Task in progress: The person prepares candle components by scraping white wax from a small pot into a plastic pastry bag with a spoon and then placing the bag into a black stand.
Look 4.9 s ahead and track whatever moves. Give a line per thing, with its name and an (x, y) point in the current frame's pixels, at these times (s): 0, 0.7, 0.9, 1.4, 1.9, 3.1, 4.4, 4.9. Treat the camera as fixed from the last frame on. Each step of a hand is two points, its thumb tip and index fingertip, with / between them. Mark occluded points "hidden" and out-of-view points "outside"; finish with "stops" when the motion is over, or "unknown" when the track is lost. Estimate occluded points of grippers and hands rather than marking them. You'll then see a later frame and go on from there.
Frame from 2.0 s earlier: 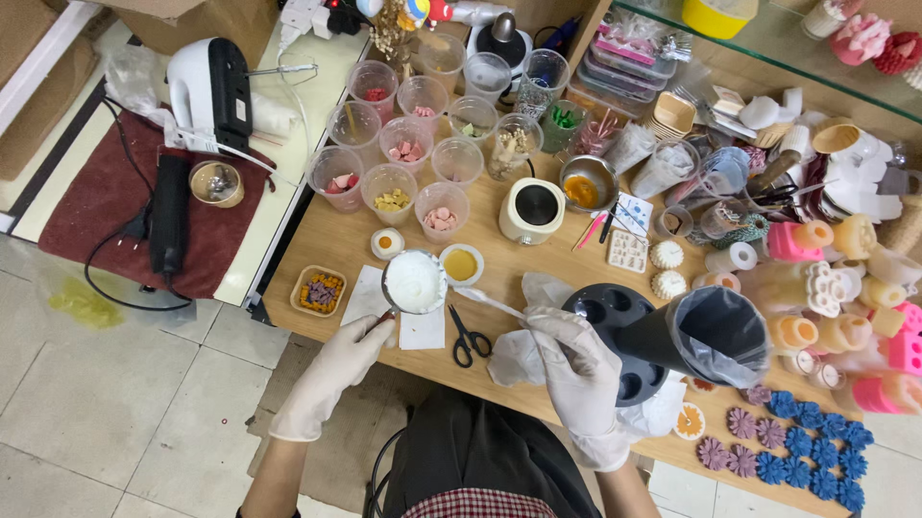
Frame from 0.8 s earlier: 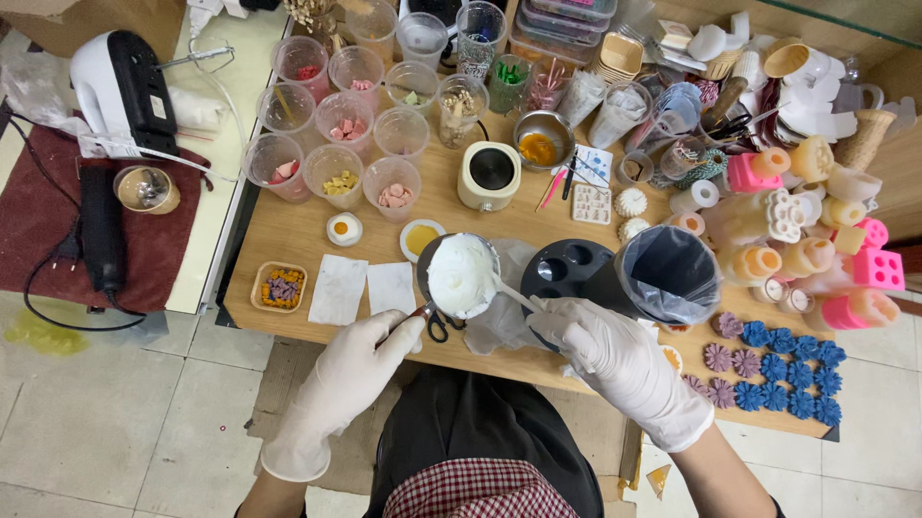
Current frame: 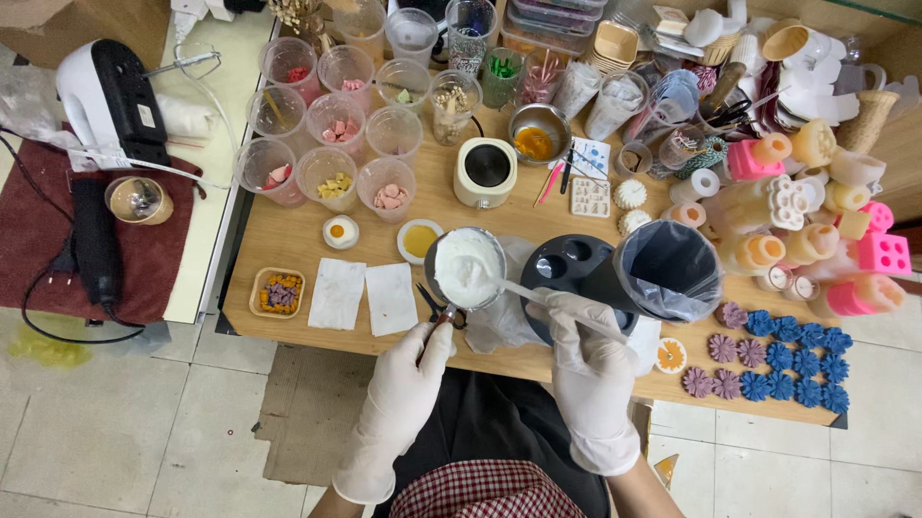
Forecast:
small steel pot with wooden handle: (467, 269) (470, 269) (469, 261) (471, 249) (487, 240) (499, 223) (595, 160) (608, 164)
long white plastic spoon: (545, 302) (528, 304) (543, 307) (534, 294) (849, 288) (677, 259) (687, 264) (678, 254)
left hand: (446, 329)/(448, 342) (442, 334)/(437, 343) (445, 332)/(443, 341) (446, 328)/(448, 346) (452, 318)/(457, 343) (470, 288)/(473, 309) (604, 295)/(602, 265) (615, 297)/(619, 252)
right hand: (555, 315)/(554, 303) (556, 330)/(552, 321) (563, 316)/(554, 306) (556, 300)/(548, 289) outside/(915, 292) (714, 297)/(699, 277) (682, 274)/(709, 260) (690, 283)/(688, 265)

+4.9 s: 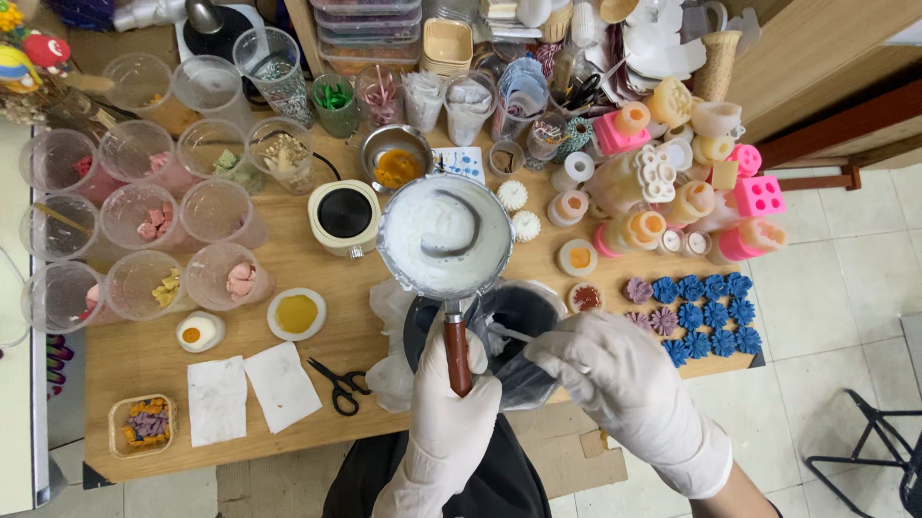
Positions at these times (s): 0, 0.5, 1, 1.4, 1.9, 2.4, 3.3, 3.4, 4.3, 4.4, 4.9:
small steel pot with wooden handle: (445, 237) (450, 235) (428, 235) (428, 261) (407, 279) (415, 306) (442, 297) (440, 291) (424, 325) stops
long white plastic spoon: (529, 340) (572, 355) (691, 287) (547, 326) (534, 369) (554, 334) (565, 325) (566, 325) (521, 464) (531, 484) (513, 373)
left hand: (493, 380)/(481, 333) (496, 379)/(484, 337) (489, 356)/(437, 313) (427, 387)/(435, 393) (448, 399)/(429, 385) (461, 420)/(439, 422) (440, 410)/(431, 392) (434, 412)/(434, 403) (379, 441)/(384, 404) (379, 438)/(377, 414) (377, 448)/(354, 421)
right hand: (549, 368)/(539, 353) (604, 375)/(609, 370) (877, 325)/(799, 329) (598, 389)/(605, 387) (566, 395)/(552, 391) (545, 314)/(541, 321) (542, 310)/(553, 310) (543, 311)/(555, 307) (464, 431)/(439, 398) (471, 442)/(443, 396) (523, 415)/(508, 367)

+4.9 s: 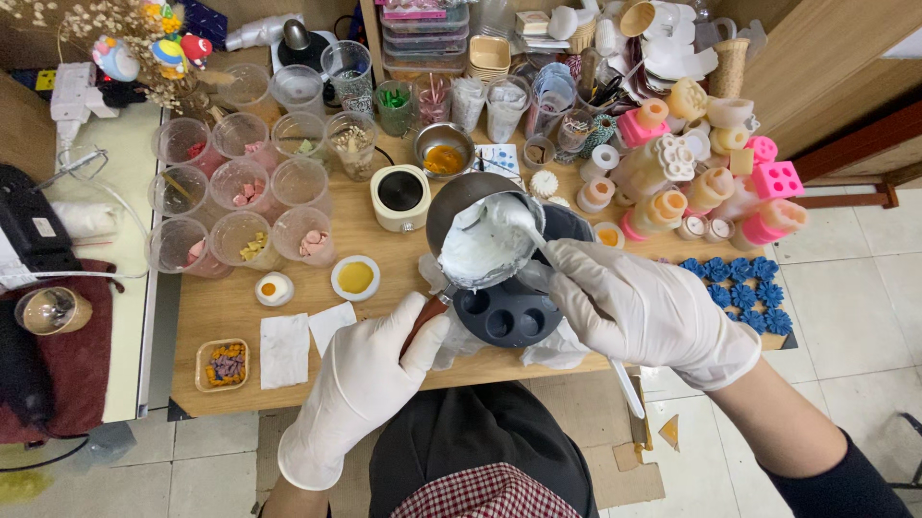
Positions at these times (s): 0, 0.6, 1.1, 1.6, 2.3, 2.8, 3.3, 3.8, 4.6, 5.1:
small steel pot with wooden handle: (484, 232) (462, 214) (438, 196) (444, 182) (442, 164) (492, 163) (491, 165) (497, 166) (515, 172) (516, 172)
long white plastic spoon: (556, 263) (547, 270) (534, 267) (527, 250) (682, 257) (612, 248) (570, 264) (590, 249) (584, 262) (582, 251)
left hand: (441, 326)/(422, 307) (447, 309)/(425, 301) (440, 300)/(417, 285) (457, 289)/(435, 271) (508, 265)/(475, 247) (549, 260)/(511, 253) (524, 273)/(512, 262) (526, 284)/(504, 223) (537, 281)/(514, 220) (534, 283)/(516, 227)
right hand: (564, 299)/(552, 258) (541, 290)/(537, 274) (523, 262)/(521, 262) (529, 239)/(521, 244) (671, 253)/(677, 252) (609, 261)/(607, 238) (550, 270)/(554, 247) (608, 268)/(604, 243) (588, 269)/(579, 249) (597, 260)/(591, 250)

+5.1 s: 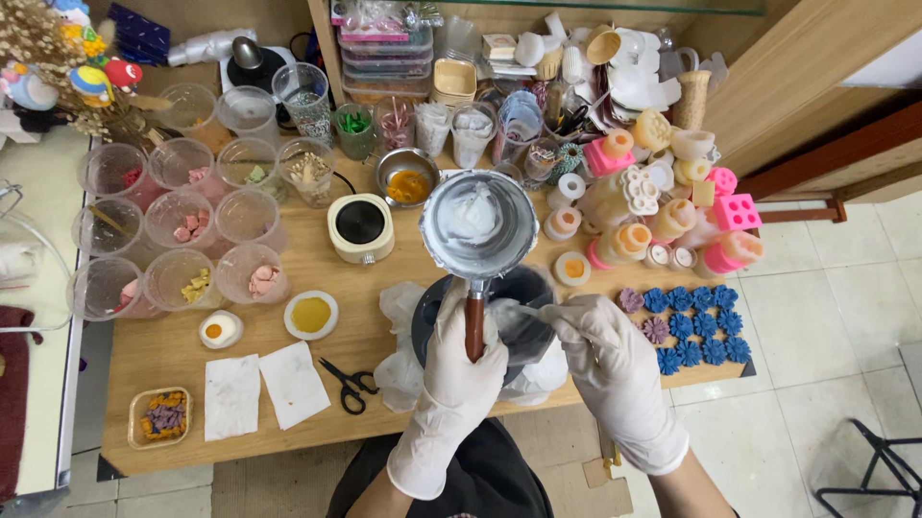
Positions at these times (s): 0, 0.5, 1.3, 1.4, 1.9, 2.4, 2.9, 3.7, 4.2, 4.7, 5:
small steel pot with wooden handle: (478, 224) (482, 222) (497, 219) (502, 227) (506, 223) (482, 218) (484, 196) (544, 234) (495, 183) stops
long white plastic spoon: (545, 315) (554, 306) (548, 308) (554, 305) (552, 313) (549, 315) (552, 316) (575, 319) (575, 316) (564, 324) (576, 316)
left hand: (497, 340)/(478, 282) (497, 339)/(484, 282) (504, 336)/(496, 283) (504, 337)/(495, 283) (506, 331)/(494, 280) (501, 332)/(486, 281) (489, 300)/(483, 291) (476, 315)/(478, 284) (482, 283)/(464, 277) (482, 274)/(462, 273) (478, 274)/(462, 272)
right hand: (559, 324)/(553, 314) (570, 305)/(564, 301) (568, 318)/(560, 305) (579, 314)/(569, 300) (570, 331)/(563, 311) (571, 327)/(562, 311) (574, 336)/(563, 321) (606, 336)/(597, 327) (597, 326)/(595, 318) (583, 348)/(574, 333) (603, 331)/(597, 321)

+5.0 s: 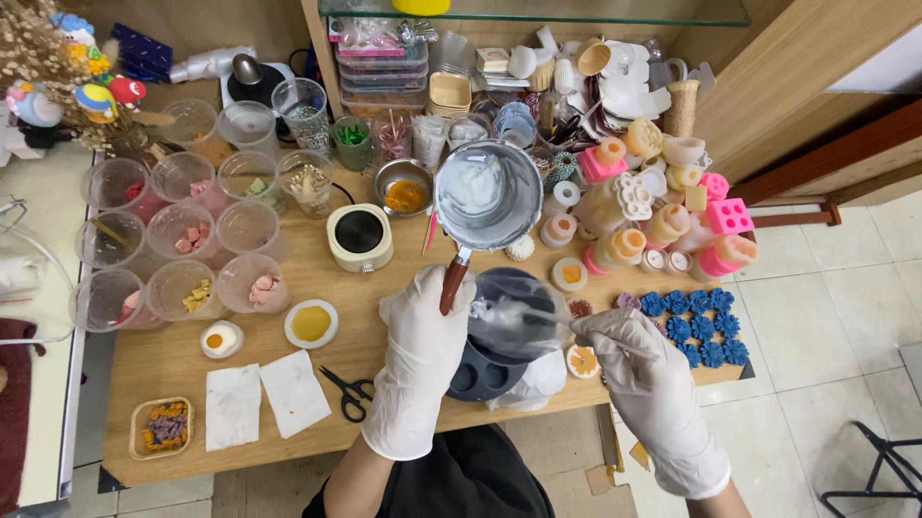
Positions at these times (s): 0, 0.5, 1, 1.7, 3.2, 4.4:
small steel pot with wooden handle: (487, 196) (503, 207) (531, 227) (506, 213) (370, 356) (359, 338)
long white plastic spoon: (568, 322) (583, 328) (585, 327) (586, 315) (575, 326) (556, 333)
left hand: (471, 283)/(456, 282) (473, 293)/(465, 272) (478, 304)/(475, 284) (474, 300)/(467, 271) (383, 400)/(369, 411) (506, 359)/(497, 323)
right hand: (594, 337)/(588, 327) (609, 331)/(592, 329) (612, 328)/(596, 326) (612, 323)/(598, 321) (599, 334)/(589, 325) (584, 351)/(588, 339)

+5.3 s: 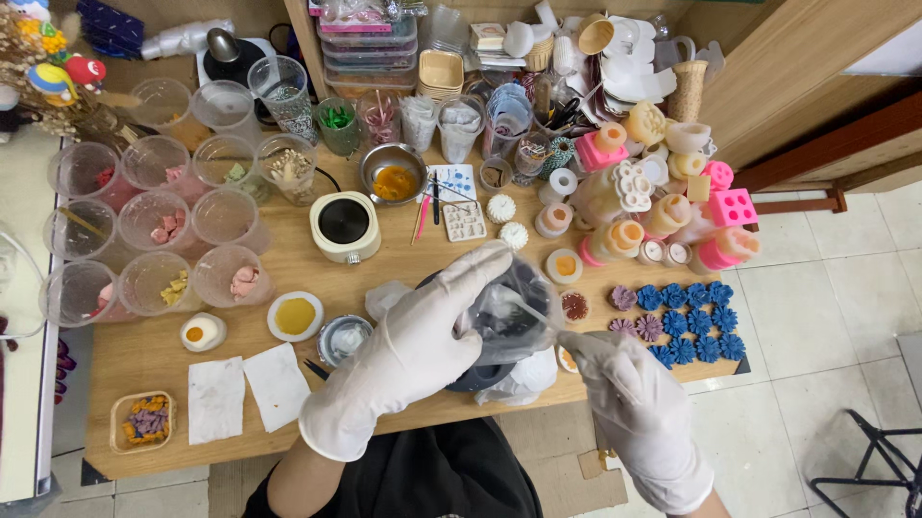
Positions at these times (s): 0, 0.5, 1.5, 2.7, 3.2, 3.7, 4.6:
long white plastic spoon: (556, 328) (569, 354) (575, 347) (566, 346) (596, 334) (578, 329) (607, 331)
left hand: (469, 334)/(507, 254) (485, 337)/(511, 245) (493, 328)/(513, 242) (489, 334)/(509, 247) (490, 332)/(511, 247) (485, 328)/(500, 241) (490, 320)/(499, 239)
right hand: (585, 361)/(583, 348) (594, 396)/(600, 372) (609, 385)/(608, 370) (586, 398)/(583, 373) (629, 383)/(645, 367) (596, 378)/(615, 350) (664, 368)/(654, 357)

